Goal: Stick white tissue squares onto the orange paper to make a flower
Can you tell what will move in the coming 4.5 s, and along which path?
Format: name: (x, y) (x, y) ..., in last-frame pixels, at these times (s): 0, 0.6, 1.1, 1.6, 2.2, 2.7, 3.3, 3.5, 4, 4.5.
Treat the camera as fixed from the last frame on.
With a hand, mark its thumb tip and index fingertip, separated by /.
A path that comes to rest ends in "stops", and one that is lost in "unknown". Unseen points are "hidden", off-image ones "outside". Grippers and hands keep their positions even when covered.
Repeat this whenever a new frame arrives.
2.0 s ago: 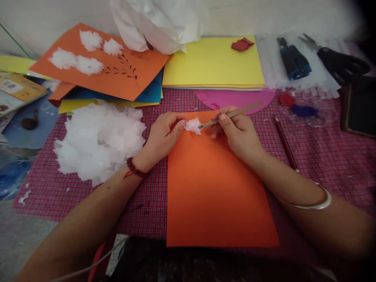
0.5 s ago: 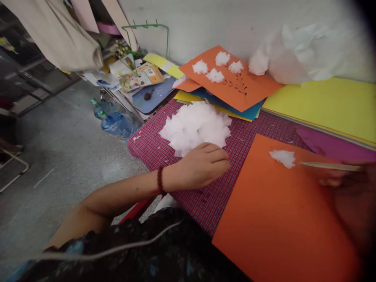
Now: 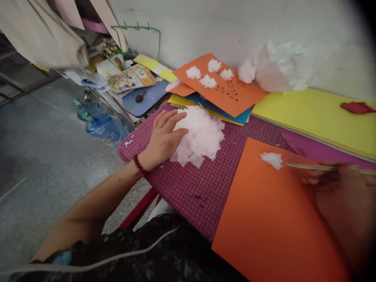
wooden stick: hidden (347, 170) (347, 169) (347, 172) (344, 166) (341, 166) (338, 165) (343, 165) (357, 178) (364, 173)
white tissue square: hidden (209, 139) (238, 152) (286, 150) (276, 157) (276, 154) (272, 153) (297, 144) (275, 153) (324, 162)
left hand: (183, 133)/(187, 132) (204, 144)/(207, 135) (223, 155)/(226, 144) (257, 146)/(283, 134) (252, 154)/(254, 160) (257, 151)/(251, 156) (254, 151)/(252, 155) (268, 145)/(268, 147) (254, 151)/(254, 155) (294, 163)/(291, 170)

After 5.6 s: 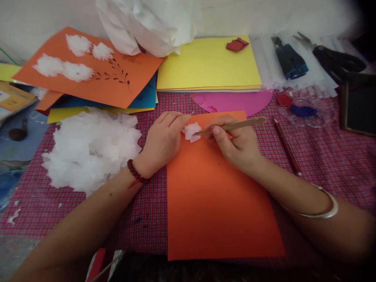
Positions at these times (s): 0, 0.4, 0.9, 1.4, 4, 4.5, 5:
wooden stick: (230, 127) (220, 136) (241, 117) (228, 126) hidden (226, 121) (237, 116)
left hand: (177, 129)/(192, 119) (171, 133)/(188, 117) (187, 136)/(194, 128) (187, 130)/(189, 132) (67, 185)/(69, 186) (74, 182)/(80, 178) (77, 164)/(79, 164)
right hand: (213, 127)/(204, 139) (201, 135)/(196, 142) (227, 112)/(221, 124) (211, 126)/(208, 138) unknown

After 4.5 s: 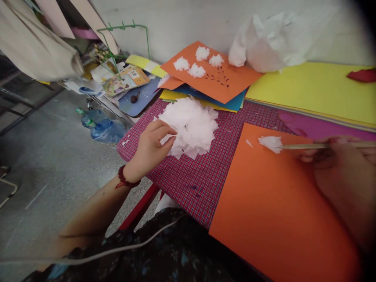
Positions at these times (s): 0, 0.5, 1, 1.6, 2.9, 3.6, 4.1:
wooden stick: (332, 146) (354, 146) (348, 144) (340, 151) (328, 157) (285, 169) (352, 145)
white tissue square: hidden (193, 125) (215, 131) (272, 131) (266, 148) (269, 144) hidden
left hand: (174, 136)/(177, 136) (195, 124)/(193, 125) (217, 132)/(213, 127) (270, 129)/(268, 126) (263, 141)/(268, 143) (265, 137)/(268, 141) (266, 73)/(270, 88)
right hand: (333, 135)/(319, 151) (322, 138)/(319, 143) (324, 136)/(320, 141) (318, 140)/(304, 148) (305, 149)/(290, 151) (281, 166)/(269, 167) (332, 137)/(318, 147)

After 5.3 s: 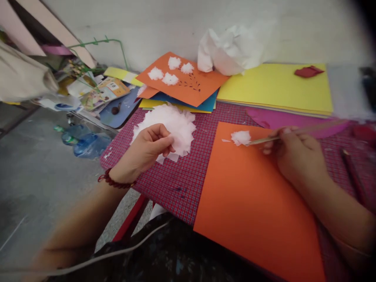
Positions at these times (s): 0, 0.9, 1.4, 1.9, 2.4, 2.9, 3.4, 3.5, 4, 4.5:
wooden stick: (295, 133) (291, 132) (285, 133) (298, 132) (288, 132) (284, 131) (320, 133) (308, 136) (288, 144) (262, 162)
white tissue square: (175, 143) (227, 125) (230, 130) (230, 132) (230, 132) (244, 149) (244, 142) (244, 142) (241, 139) hidden
left hand: (176, 140)/(166, 143) (230, 127)/(226, 121) (230, 130)/(225, 130) (229, 132)/(224, 133) (229, 133)/(225, 134) (244, 147)/(240, 150) (236, 142)/(238, 142) (238, 142)/(238, 142) (235, 129)/(232, 131) (232, 133)/(232, 135)
right hand: (274, 127)/(271, 135) (277, 125)/(267, 139) (269, 126)/(264, 137) (282, 122)/(271, 135) (270, 125)/(264, 137) (270, 124)/(264, 134) (301, 125)/(286, 135) (289, 129)/(276, 139) (266, 139)/(257, 144) (251, 156)/(246, 160)

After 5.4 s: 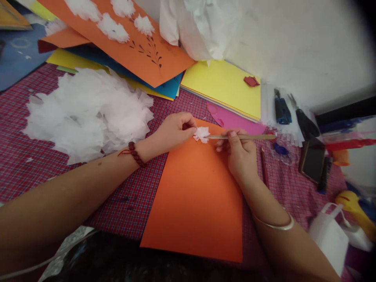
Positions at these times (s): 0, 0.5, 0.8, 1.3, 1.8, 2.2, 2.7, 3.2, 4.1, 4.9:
left hand: (193, 129)/(193, 134) (193, 129)/(194, 133) (193, 138)/(193, 143) (194, 137)/(194, 142) (194, 138)/(194, 142) (196, 137)/(194, 142) (177, 144)/(166, 142) (188, 138)/(185, 141) (194, 131)/(191, 133) (73, 102)/(83, 103)
right hand: (230, 130)/(222, 137) (225, 133)/(220, 139) (228, 131)/(221, 137) (229, 129)/(221, 137) (230, 127)/(222, 136) (230, 125)/(224, 136) (228, 126)/(224, 136) (227, 124)/(224, 135) (220, 128)/(220, 138) (225, 129)/(224, 134)

